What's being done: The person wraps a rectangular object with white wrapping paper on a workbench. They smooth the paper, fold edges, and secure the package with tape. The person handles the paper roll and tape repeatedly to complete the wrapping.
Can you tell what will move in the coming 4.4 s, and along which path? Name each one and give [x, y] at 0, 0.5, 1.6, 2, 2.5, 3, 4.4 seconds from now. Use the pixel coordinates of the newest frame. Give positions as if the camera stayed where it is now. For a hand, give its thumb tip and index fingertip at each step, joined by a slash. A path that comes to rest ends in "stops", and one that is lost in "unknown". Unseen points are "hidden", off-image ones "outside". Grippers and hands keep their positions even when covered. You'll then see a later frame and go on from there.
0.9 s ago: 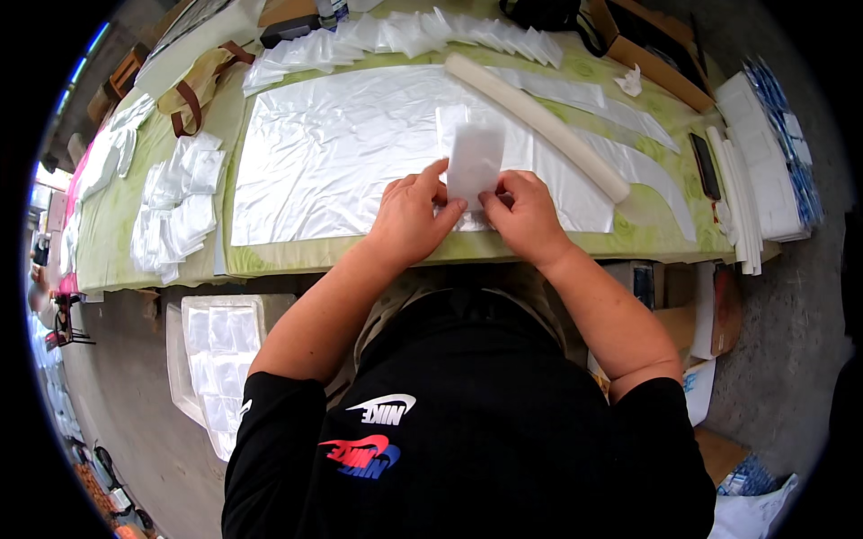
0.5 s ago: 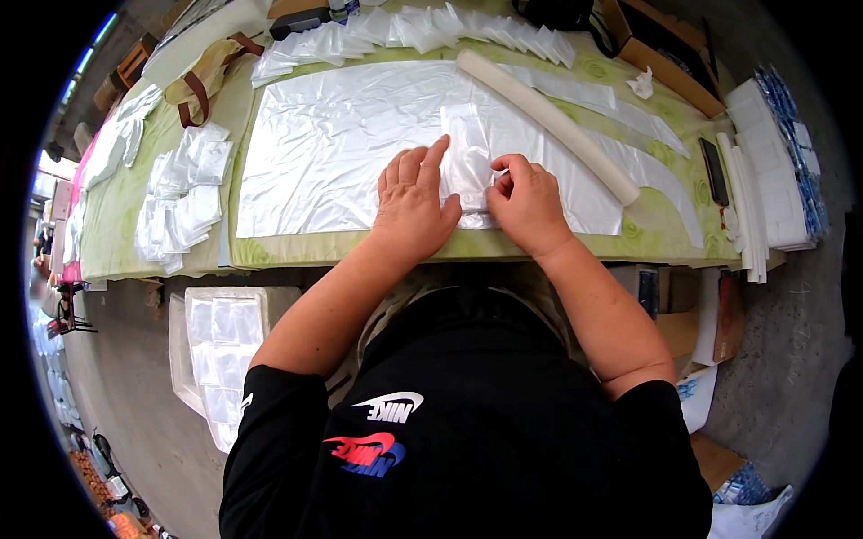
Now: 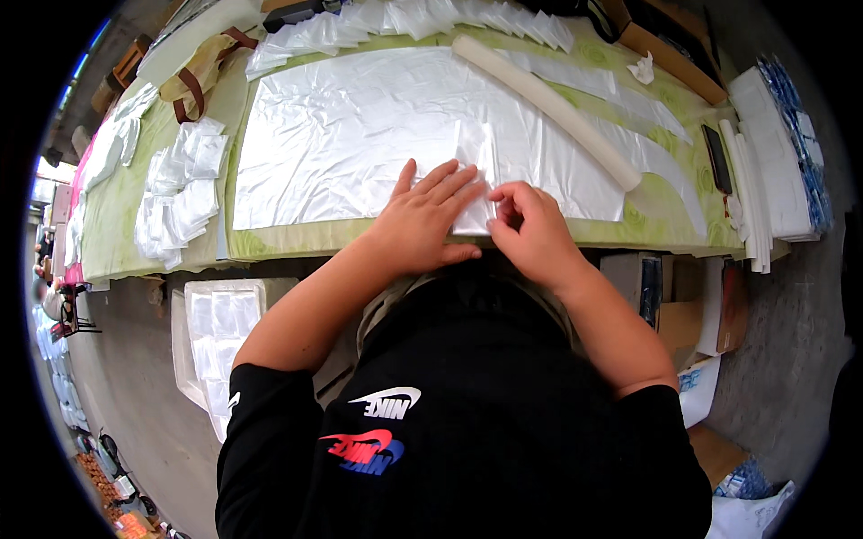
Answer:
small folded white wrapping sheet: [475, 182] [470, 214] [478, 213] [487, 212] [484, 202] [482, 194] [472, 206]
left hand: [469, 248]/[481, 183] [466, 235]/[453, 154] [466, 258]/[456, 207] [462, 249]/[458, 198] [463, 233]/[449, 172] [453, 230]/[433, 167] [461, 247]/[466, 189]
right hand: [497, 220]/[496, 198] [511, 240]/[496, 200] [497, 189]/[504, 175] [495, 199]/[499, 186] [490, 209]/[495, 159] [481, 176]/[479, 157] [485, 243]/[481, 222]

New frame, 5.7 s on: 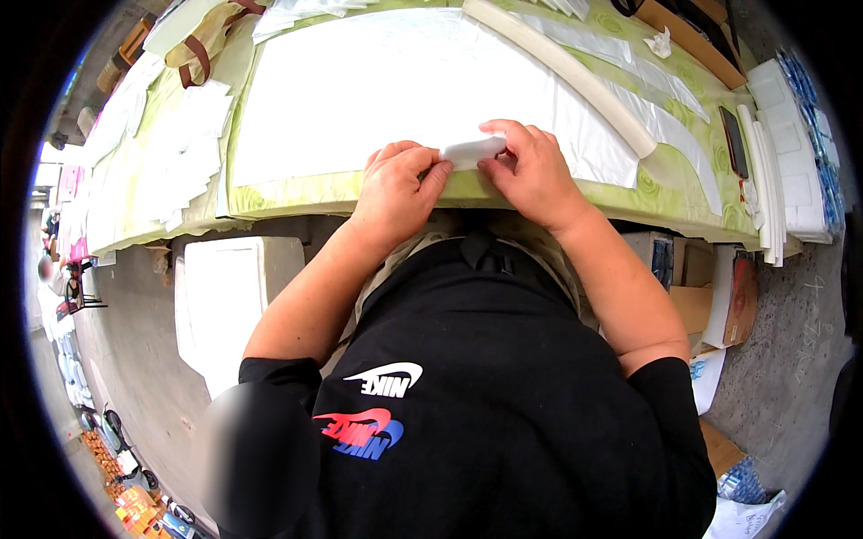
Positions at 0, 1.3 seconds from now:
small folded white wrapping sheet: [472, 150] [454, 147]
left hand: [444, 168]/[436, 163] [436, 226]/[428, 201]
right hand: [485, 164]/[487, 132] [478, 160]/[466, 119]

